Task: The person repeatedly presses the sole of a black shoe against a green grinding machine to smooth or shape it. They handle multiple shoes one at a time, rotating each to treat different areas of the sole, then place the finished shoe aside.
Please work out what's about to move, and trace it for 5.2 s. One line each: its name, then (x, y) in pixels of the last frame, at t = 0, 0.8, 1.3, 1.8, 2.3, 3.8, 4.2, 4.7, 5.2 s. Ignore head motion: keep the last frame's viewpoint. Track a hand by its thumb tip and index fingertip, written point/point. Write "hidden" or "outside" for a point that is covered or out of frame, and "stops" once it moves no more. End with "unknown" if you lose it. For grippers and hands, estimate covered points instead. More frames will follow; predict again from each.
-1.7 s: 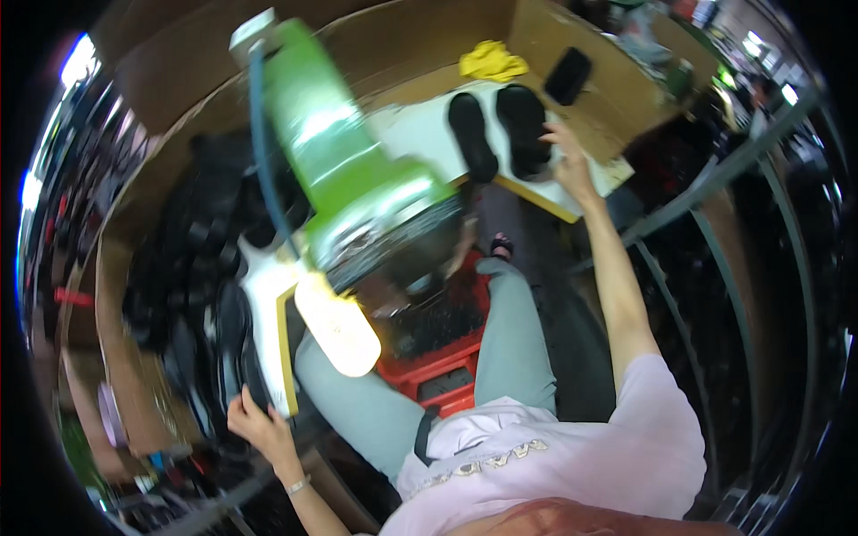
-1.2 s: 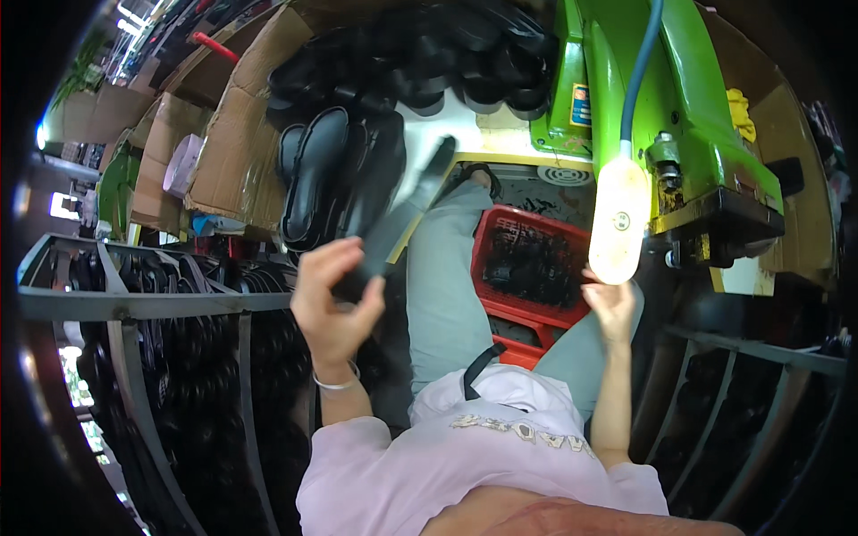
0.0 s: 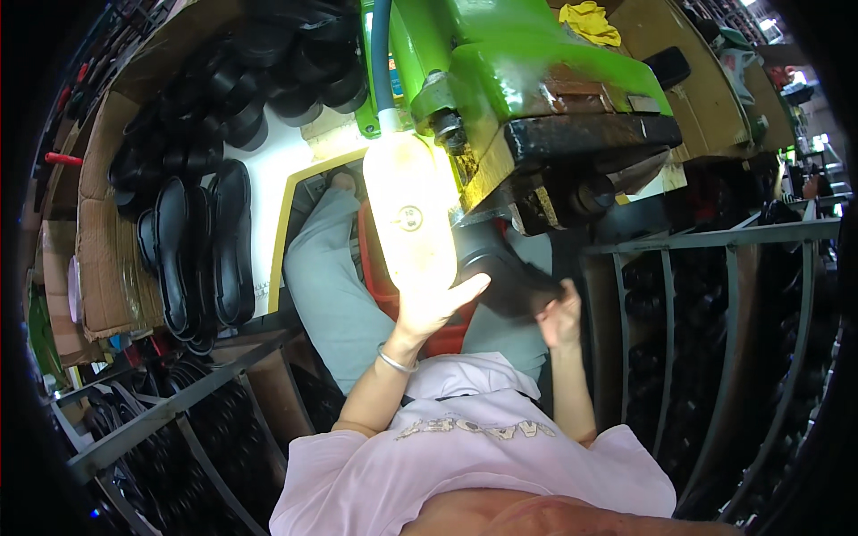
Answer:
black shoe sole: (499, 272) (520, 237) (486, 239) (480, 237) (415, 273) (450, 253) (427, 276) (466, 259) (479, 259)
left hand: (471, 276)/(463, 248) (474, 265)/(456, 240) (422, 277)/(398, 249) (415, 277)/(394, 247) (360, 303)/(342, 272) (458, 253)/(420, 234) (407, 280)/(399, 266) (466, 252)/(454, 251) (476, 246)/(470, 231)
right hand: (545, 303)/(555, 281) (601, 181)/(610, 150) (560, 194)/(570, 158) (563, 203)/(575, 167) (504, 222)/(516, 187) (511, 222)/(522, 200) (444, 255)/(464, 227) (477, 269)/(482, 241) (452, 313)/(455, 277)

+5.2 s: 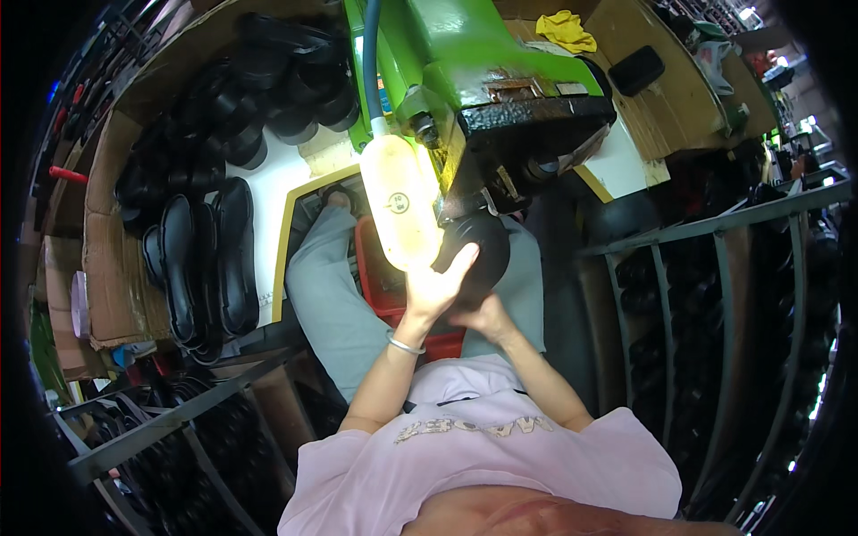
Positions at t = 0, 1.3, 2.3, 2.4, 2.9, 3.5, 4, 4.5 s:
black shoe sole: (472, 263) (493, 234) (464, 240) (473, 237) (461, 242) (452, 249) (442, 272) (446, 281)
left hand: (467, 248)/(461, 235) (445, 267)/(423, 245) (420, 273)/(394, 263) (444, 267)/(416, 246) (421, 257)/(403, 248) (429, 280)/(403, 258) (424, 289)/(403, 279) (425, 310)/(399, 291)
right hand: (449, 317)/(450, 282) (548, 230)/(560, 190) (495, 244)/(519, 188) (507, 238)/(528, 184) (492, 245)/(515, 197) (467, 267)/(495, 222) (447, 273)/(483, 218) (482, 294)/(493, 244)

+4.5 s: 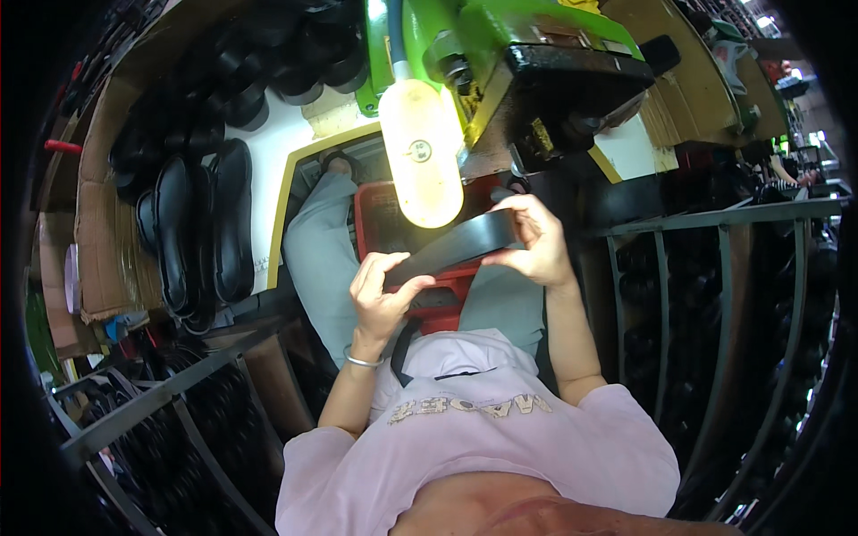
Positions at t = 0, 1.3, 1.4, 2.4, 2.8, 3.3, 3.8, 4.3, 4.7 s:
black shoe sole: (452, 249) (402, 265) (420, 262) (489, 206) (481, 243) (486, 249) (483, 256) (465, 255) (461, 255)
left hand: (428, 279)/(402, 258) (367, 306)/(340, 282) (390, 302)/(365, 276) (421, 257)/(390, 214) (451, 289)/(465, 280) (468, 300)/(463, 279) (431, 296)/(438, 267) (410, 280)/(434, 267) (402, 282)/(425, 275)
right hand: (488, 264)/(502, 213) (491, 239)/(488, 188) (502, 235)/(494, 186) (563, 195)/(578, 164) (509, 235)/(527, 188) (498, 271)/(524, 219) (515, 255)/(538, 211) (514, 259)/(533, 216) (512, 261)/(532, 218)

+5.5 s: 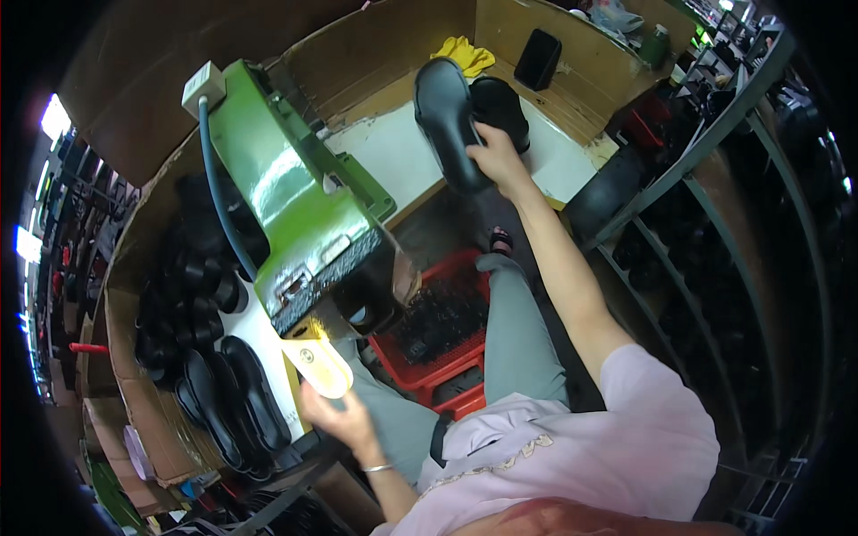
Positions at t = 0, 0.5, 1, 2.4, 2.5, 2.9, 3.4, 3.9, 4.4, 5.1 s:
black shoe sole: (450, 123) (432, 117) hidden hidden hidden hidden hidden hidden hidden hidden
black shoe sole: (257, 391) (251, 395) (392, 380) (442, 313) (433, 319) (425, 328) (423, 330) (408, 345) (418, 335) (428, 321)
left hand: (339, 387)/(312, 380) (290, 447)/(279, 434) (368, 421)/(343, 404) (411, 358)/(385, 344) (399, 365)/(375, 356) (394, 377)/(363, 363) (383, 374)/(362, 363) (395, 385)/(366, 373) (395, 352)/(378, 331) (421, 330)/(397, 323)
right hand: (465, 150)/(460, 137) (452, 143)/(469, 122) (447, 356)/(435, 307) (495, 256)/(497, 229) (486, 265)/(488, 237) (483, 279)/(484, 251) (477, 274)/(478, 253) (439, 318)/(443, 295) (455, 293)/(459, 278) (459, 278)/(466, 268)

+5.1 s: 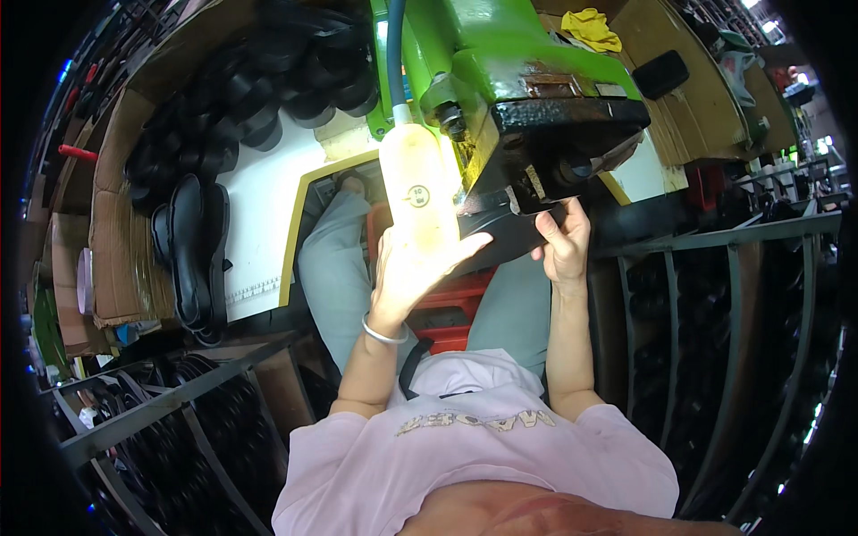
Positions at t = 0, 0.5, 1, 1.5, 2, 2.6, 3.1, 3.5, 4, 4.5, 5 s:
black shoe sole: (485, 239) (438, 262) (485, 258) (485, 271) (480, 263) (520, 266) (507, 250) (492, 242) (480, 253) (463, 259) (451, 272)
left hand: (472, 244)/(451, 225) (420, 270)/(413, 265) (474, 240)/(465, 241) (462, 266)/(455, 272) (478, 235)/(467, 239) (486, 265)/(475, 259) (495, 260)/(486, 241) (478, 257)/(471, 248) (472, 241)/(458, 236) (448, 256)/(434, 260) (437, 261)/(430, 245)
right hand: (538, 213)/(545, 207) (462, 242)/(476, 229) (437, 324)/(438, 289) (516, 327)/(511, 298) (449, 335)/(445, 304) (569, 313)/(574, 285) (560, 272)/(560, 242) (531, 239)/(530, 215) (517, 237)/(521, 219) (493, 248)/(497, 227) (475, 247)/(478, 232)

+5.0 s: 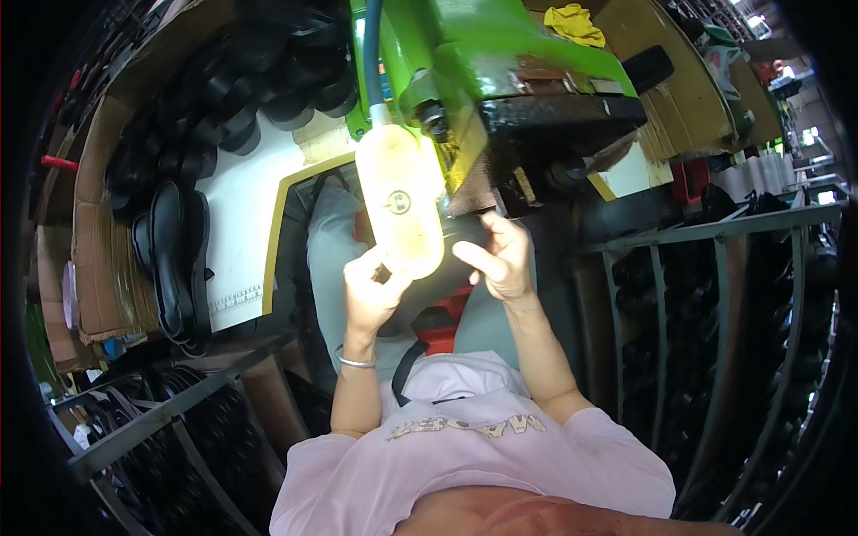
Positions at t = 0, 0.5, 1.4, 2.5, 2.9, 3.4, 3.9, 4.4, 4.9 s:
black shoe sole: (436, 275) (462, 273) (501, 234) (504, 228) (503, 225) (456, 249) (468, 239) (403, 266) (444, 268)
left hand: (420, 264)/(413, 248) (445, 252)/(439, 243) (440, 265)/(423, 238) (417, 250)/(421, 246) (453, 244)/(429, 218) (386, 259)/(372, 247) (439, 241)/(410, 228) (374, 273)/(338, 266) (444, 300)/(417, 279)
right hand: (459, 249)/(461, 232) (472, 343)/(460, 313) (577, 219)/(583, 178) (574, 217)/(586, 164) (572, 190)/(582, 145) (518, 221)/(535, 170) (529, 225)/(541, 178) (446, 265)/(470, 221) (452, 280)/(495, 232)

